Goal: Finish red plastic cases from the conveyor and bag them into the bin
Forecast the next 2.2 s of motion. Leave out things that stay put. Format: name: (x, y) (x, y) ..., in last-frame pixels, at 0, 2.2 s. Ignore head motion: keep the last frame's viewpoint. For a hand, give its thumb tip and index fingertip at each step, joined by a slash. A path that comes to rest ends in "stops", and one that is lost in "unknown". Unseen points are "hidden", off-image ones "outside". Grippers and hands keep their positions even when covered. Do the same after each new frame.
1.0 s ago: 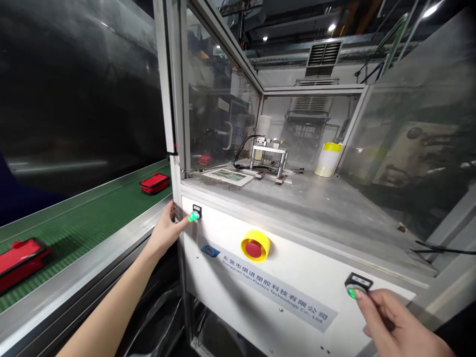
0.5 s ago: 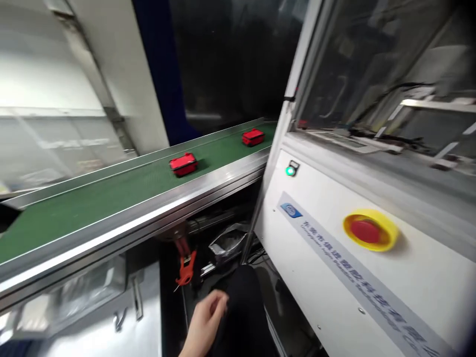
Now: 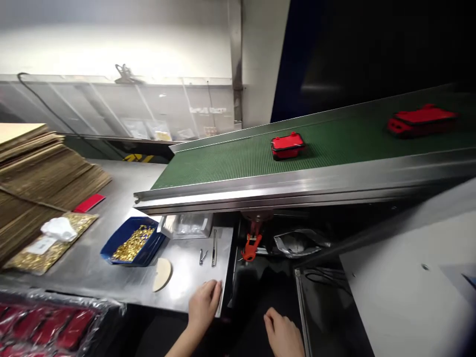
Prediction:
left hand: (217, 284)/(217, 298) (216, 320)/(214, 329)
right hand: (267, 317)/(267, 328) (301, 303)/(299, 304)

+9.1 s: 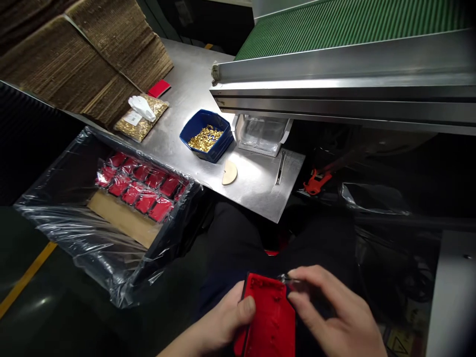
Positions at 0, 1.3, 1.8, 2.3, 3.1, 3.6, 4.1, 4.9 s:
red plastic case with black trim: (266, 317) (249, 281) (231, 264) (219, 274) (237, 279) (239, 294) (246, 288) (229, 301)
small metal clippers: (286, 279) (257, 192) (252, 181) stops
beige half-round polishing pad: (230, 174) (230, 174) (230, 174) (242, 196) (277, 263) (284, 283) (276, 275) (249, 318)
left hand: (258, 301)/(286, 294) (232, 267)/(260, 264) (227, 271)/(237, 238) (198, 242)/(222, 235) (222, 244)/(246, 239) (227, 269)/(241, 257) (205, 274)/(223, 255) (218, 258)/(235, 253)
right hand: (291, 291)/(288, 279) (256, 198)/(257, 194) (259, 176)/(258, 179) unknown

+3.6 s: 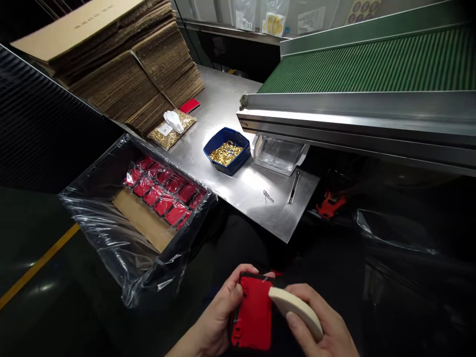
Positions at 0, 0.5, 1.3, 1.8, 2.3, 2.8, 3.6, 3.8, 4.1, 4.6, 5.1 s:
red plastic case with black trim: (253, 312) (262, 308) (238, 318) (236, 316) (235, 318) (239, 324) (235, 324) (233, 322) (232, 320) stops
beige half-round polishing pad: (296, 310) (288, 300) (255, 343) (258, 333) (258, 329) (258, 324) (255, 316) (250, 309) (252, 312) (247, 306) (241, 317)
left hand: (243, 284)/(254, 274) (225, 285)/(240, 269) (232, 271)/(247, 268) (232, 273)/(250, 275) (234, 270)/(252, 281) (239, 274)/(256, 285) (233, 276)/(250, 285) (232, 275)/(249, 285) stops
right hand: (288, 315)/(283, 305) (288, 289)/(274, 290) (261, 352)/(265, 351) (264, 338)/(255, 335) (262, 341)/(253, 336) (261, 342)/(257, 345) (252, 332)/(253, 339) (249, 327)/(253, 337) (250, 328)/(251, 336) (244, 321)/(252, 332) (242, 325)/(251, 335)

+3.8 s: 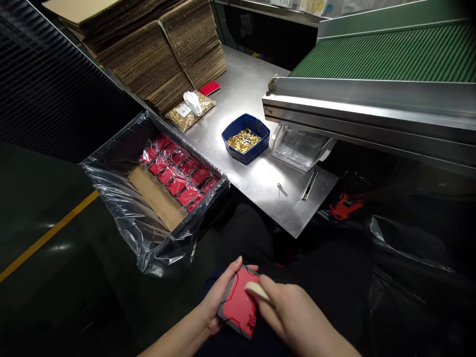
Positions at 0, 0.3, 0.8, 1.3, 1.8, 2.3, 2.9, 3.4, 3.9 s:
red plastic case with black trim: (240, 301) (240, 300) (240, 298) (239, 297) (240, 300) (240, 299) (243, 300) (241, 282) (240, 268)
beige half-round polishing pad: (258, 293) (260, 295) (256, 289) (249, 298) (249, 301) (256, 310) (253, 300) (257, 173) (258, 173)
right hand: (259, 308)/(261, 318) (260, 309)/(259, 316) (254, 302)/(260, 313) (252, 305)/(259, 315) (252, 308)/(257, 315) (255, 307)/(256, 312) (256, 308)/(257, 311) (266, 179)/(273, 171) (347, 212)/(345, 200)

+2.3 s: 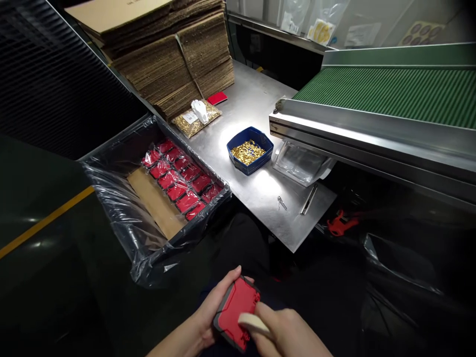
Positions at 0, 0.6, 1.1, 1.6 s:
red plastic case with black trim: (237, 312) (240, 313) (239, 294) (238, 279)
beige half-round polishing pad: (254, 324) (251, 314) (259, 183) (260, 184)
left hand: (240, 264)/(251, 283) (245, 266)/(254, 292) unknown
right hand: (253, 322)/(254, 326) (254, 322)/(256, 326) (268, 190)/(275, 182) (343, 226)/(341, 214)

